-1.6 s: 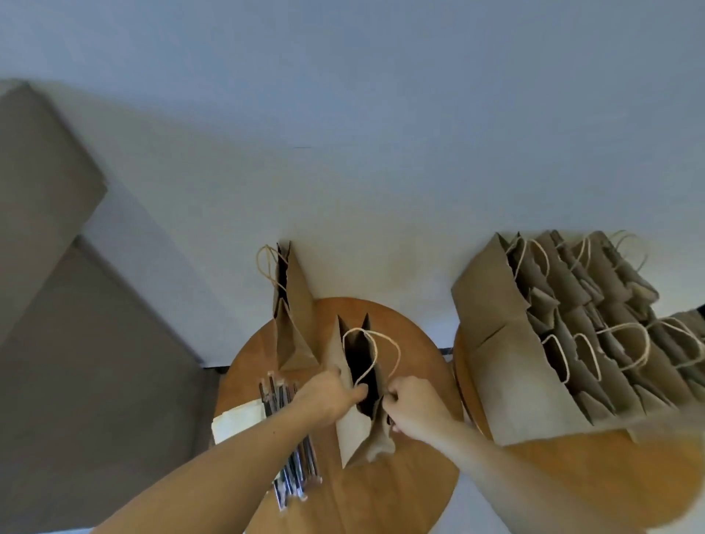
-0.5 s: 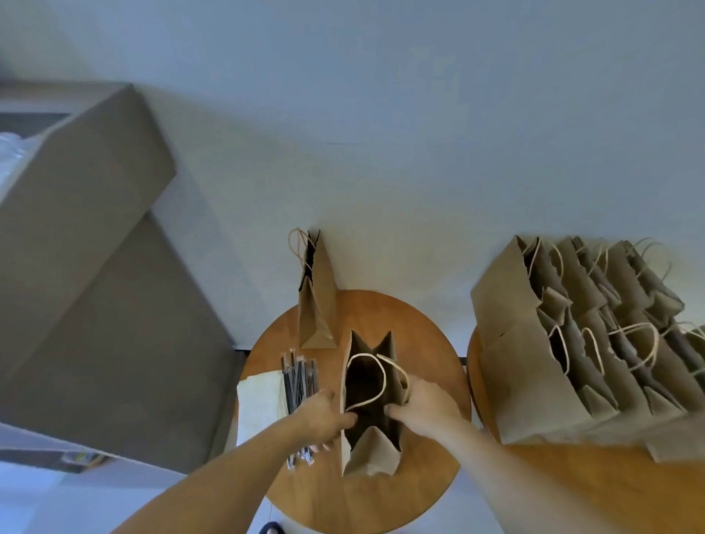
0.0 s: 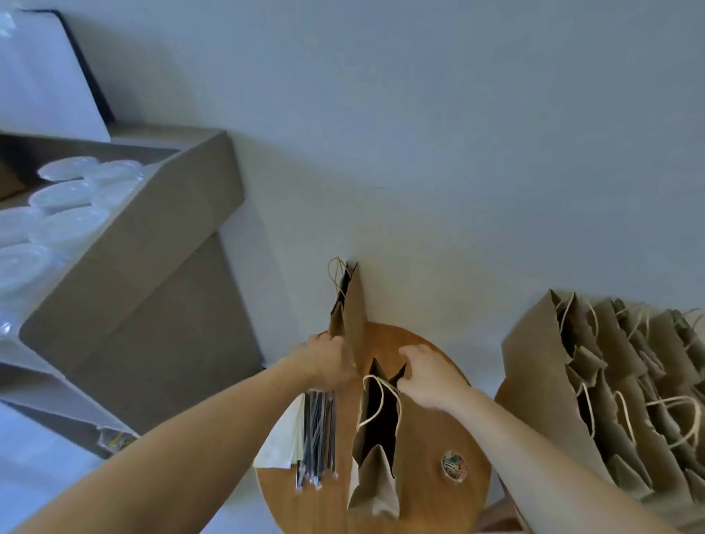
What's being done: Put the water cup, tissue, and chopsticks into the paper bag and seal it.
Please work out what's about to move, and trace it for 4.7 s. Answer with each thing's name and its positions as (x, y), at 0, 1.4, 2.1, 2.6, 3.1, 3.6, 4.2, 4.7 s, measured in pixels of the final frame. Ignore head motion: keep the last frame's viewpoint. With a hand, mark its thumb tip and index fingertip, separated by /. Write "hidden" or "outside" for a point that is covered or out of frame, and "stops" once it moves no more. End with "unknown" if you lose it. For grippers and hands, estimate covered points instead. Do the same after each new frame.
brown paper bag with handles: (377, 443) (377, 443) (377, 443) (377, 443) (377, 443) (376, 446) (382, 445) (388, 431)
clear lidded water cup: hidden (33, 175) (1, 124) (153, 109) (386, 300) (381, 338) (385, 405) (376, 430)
left hand: (355, 379)/(342, 354) outside outside (170, 151)/(167, 120) (341, 315)/(335, 286) (375, 429)/(361, 413) (349, 416)/(348, 429) (346, 426)/(344, 433)
right hand: (400, 379)/(399, 346) (36, 182)/(65, 153) (15, 136)/(17, 85) (168, 122)/(180, 60) (381, 307)/(390, 254) (372, 347)/(390, 301) (393, 440)/(372, 382) (376, 461)/(378, 406)

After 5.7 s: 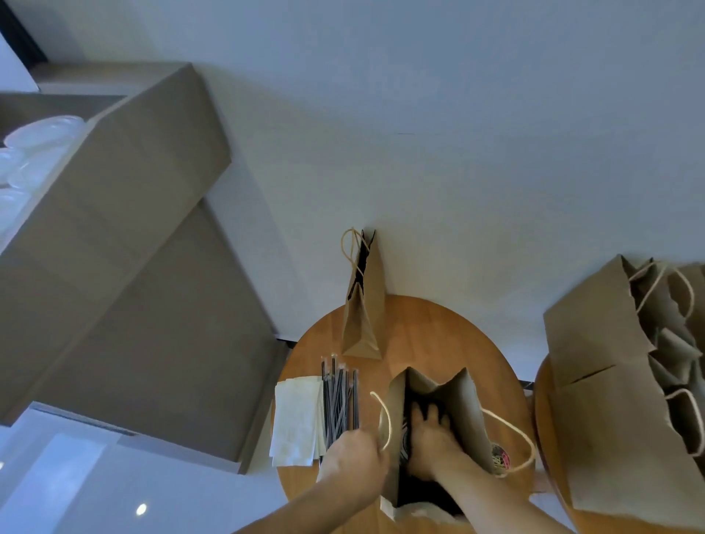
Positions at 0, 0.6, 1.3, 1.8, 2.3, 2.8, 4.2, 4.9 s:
white paper tissue: (296, 421) (296, 421) (296, 421) (293, 417) (289, 415) (290, 409) (301, 353) (355, 324)
wrapped black chopsticks: hidden hidden hidden hidden hidden hidden (312, 351) (358, 324)
left hand: (380, 442)/(376, 450) (324, 408)/(328, 397) (277, 397)/(279, 391) (271, 404)/(273, 398) (270, 408)/(271, 405) (279, 389)/(277, 389) (292, 351)/(300, 341) (359, 308)/(360, 305)
right hand: (407, 464)/(414, 400) (357, 354)/(350, 338) (302, 424)/(312, 431) (314, 414)/(316, 422) (305, 416)/(307, 417) (303, 407)/(303, 408) (308, 373)/(312, 366) (351, 328)/(358, 317)

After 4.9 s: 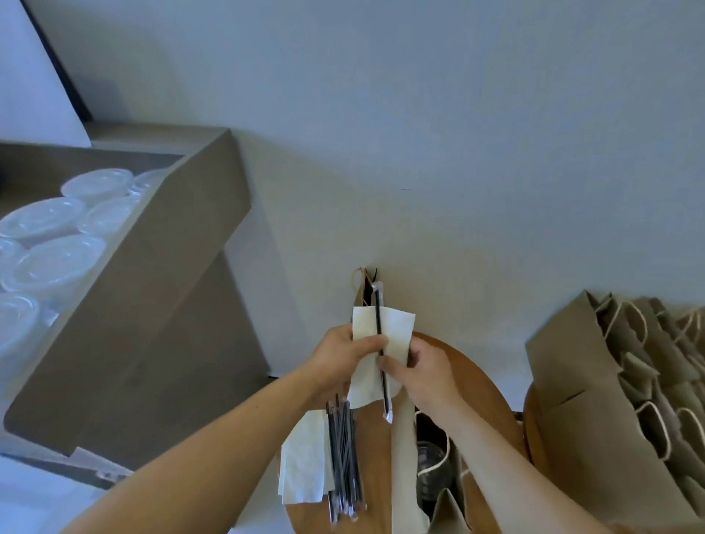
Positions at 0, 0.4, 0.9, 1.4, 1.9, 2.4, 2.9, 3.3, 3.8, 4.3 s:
brown paper bag with handles: (427, 473) (427, 473) (433, 486) (444, 461) (447, 460) (431, 466) (431, 467) (439, 459) (446, 456) (448, 452)
white paper tissue: (380, 352) (458, 333) (421, 377) (422, 439) (420, 440) hidden hidden hidden hidden hidden
wrapped black chopsticks: (382, 352) (461, 335) (425, 366) hidden hidden hidden hidden hidden hidden hidden
left hand: (383, 338)/(383, 335) (412, 385)/(404, 349) (412, 452)/(409, 469) (396, 458)/(400, 474) (415, 460)/(415, 463) (434, 467)/(428, 443) (439, 467)/(440, 468) (428, 432)/(439, 444) (426, 432)/(431, 447) (432, 427)/(423, 444)
right hand: (376, 356)/(382, 346) (457, 337)/(461, 340) (432, 383)/(433, 380) (432, 453)/(427, 450) (425, 433)/(426, 422) (471, 425)/(476, 443) (457, 462)/(437, 460) (472, 416)/(469, 407) (516, 411)/(511, 407) (494, 478)/(491, 480)

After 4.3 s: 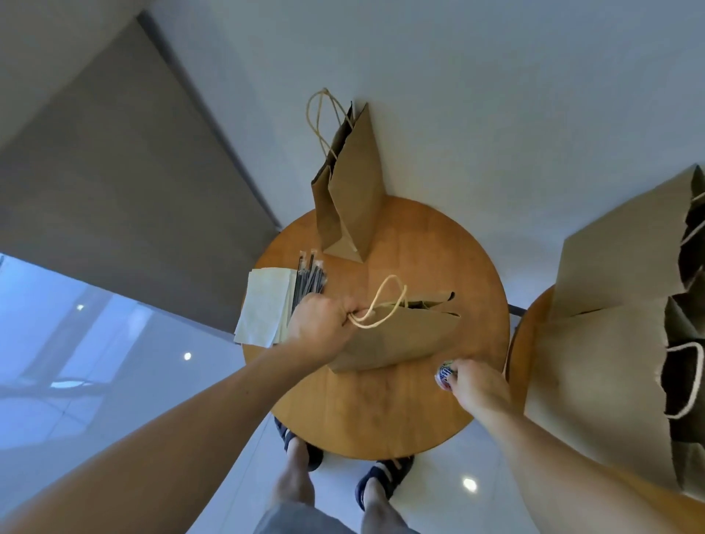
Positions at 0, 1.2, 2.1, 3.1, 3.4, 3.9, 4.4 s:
brown paper bag with handles: (394, 336) (373, 351) (367, 344) (370, 347) (368, 349) (364, 351) (362, 349)
left hand: (368, 308)/(353, 323) (370, 307)/(372, 301) (363, 309)/(358, 320) (358, 312)/(358, 317) (361, 310)/(364, 314) (356, 314)/(358, 323) (358, 310)/(373, 308)
right hand: (453, 369)/(451, 370) (384, 317)/(383, 312) (382, 307)/(370, 295) (374, 305)/(372, 304) (376, 303)/(369, 305) (374, 298)/(367, 300) (378, 313)/(372, 304)

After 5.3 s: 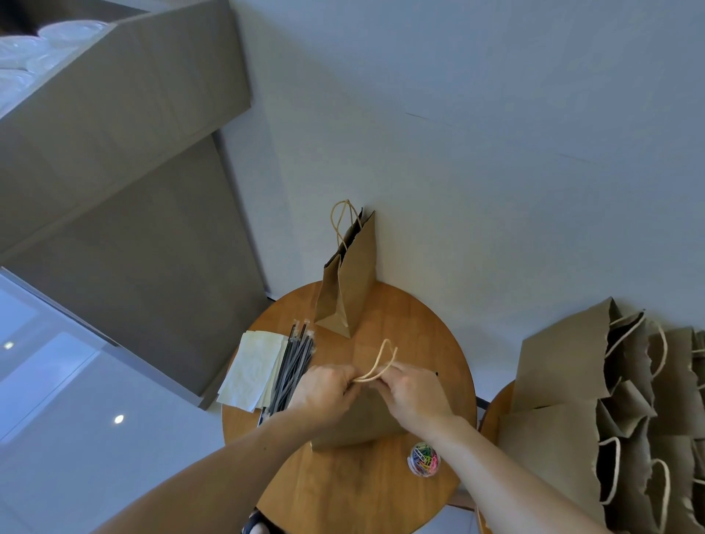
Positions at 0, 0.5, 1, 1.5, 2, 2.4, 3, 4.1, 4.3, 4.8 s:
brown paper bag with handles: (361, 415) (359, 415) (360, 413) (360, 414) (357, 414) (360, 415) (358, 416) (253, 433) (93, 458) outside
small paper clip: hidden hidden hidden hidden hidden hidden hidden (240, 370) (74, 380) outside
left hand: (357, 380)/(356, 390) (352, 382)/(353, 384) (353, 378)/(354, 390) (354, 381)/(351, 395) (356, 379)/(345, 395) (355, 379)/(349, 392) (360, 383)/(353, 392) (181, 405)/(193, 402) outside outside
right hand: (371, 377)/(371, 375) (363, 375)/(366, 376) (366, 381)/(364, 375) (367, 380)/(368, 375) (365, 375)/(370, 379) (364, 380)/(370, 379) (363, 384)/(368, 377) (326, 376)/(326, 373) (193, 372)/(183, 379) outside

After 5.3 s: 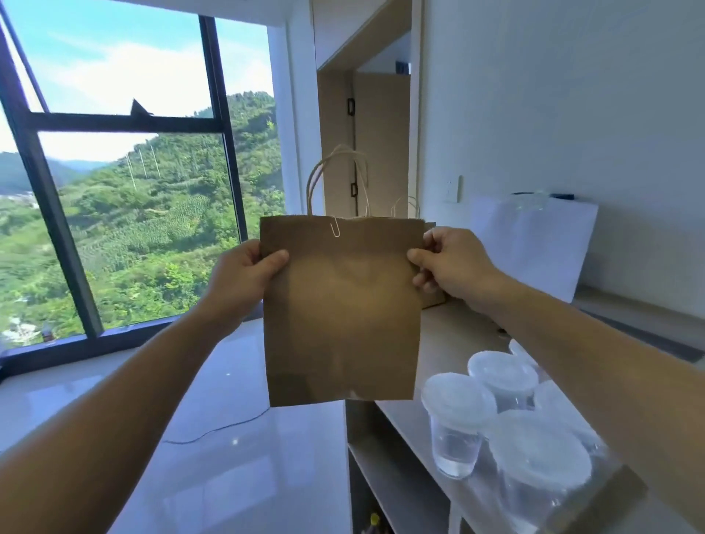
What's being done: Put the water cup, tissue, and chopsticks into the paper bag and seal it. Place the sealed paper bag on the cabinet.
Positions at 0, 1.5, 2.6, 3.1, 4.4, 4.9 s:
brown paper bag with handles: (343, 310) (345, 282) hidden hidden hidden hidden
small paper clip: (335, 228) (349, 241) hidden hidden hidden hidden
left hand: (283, 253)/(289, 251) (328, 256)/(321, 244) outside outside outside outside
right hand: (410, 252)/(411, 251) (378, 235)/(386, 225) outside outside unknown

